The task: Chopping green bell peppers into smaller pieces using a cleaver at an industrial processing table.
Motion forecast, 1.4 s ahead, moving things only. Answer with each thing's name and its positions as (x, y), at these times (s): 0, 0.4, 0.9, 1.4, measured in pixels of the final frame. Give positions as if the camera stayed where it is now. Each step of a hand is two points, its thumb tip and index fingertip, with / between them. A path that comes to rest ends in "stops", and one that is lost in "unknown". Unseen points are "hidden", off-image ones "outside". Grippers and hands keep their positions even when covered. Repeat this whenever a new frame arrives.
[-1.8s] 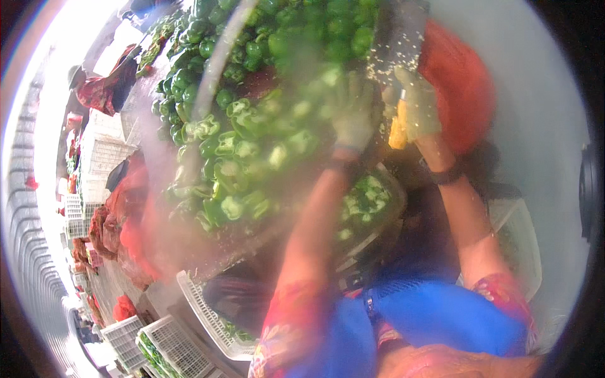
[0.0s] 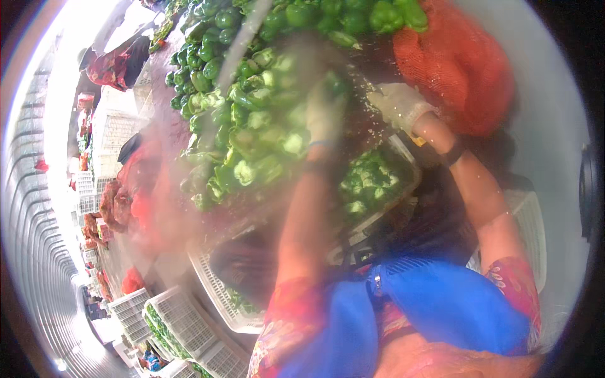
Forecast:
cleaver with yellow handle: (364, 91) (355, 77) (350, 77) (366, 72)
left hand: (345, 91)/(327, 77) (344, 96)/(326, 83) (339, 83)/(331, 74) (356, 92)/(340, 71)
right hand: (370, 93)/(377, 100) (354, 81)/(362, 91) (346, 88)/(358, 97) (360, 84)/(360, 88)

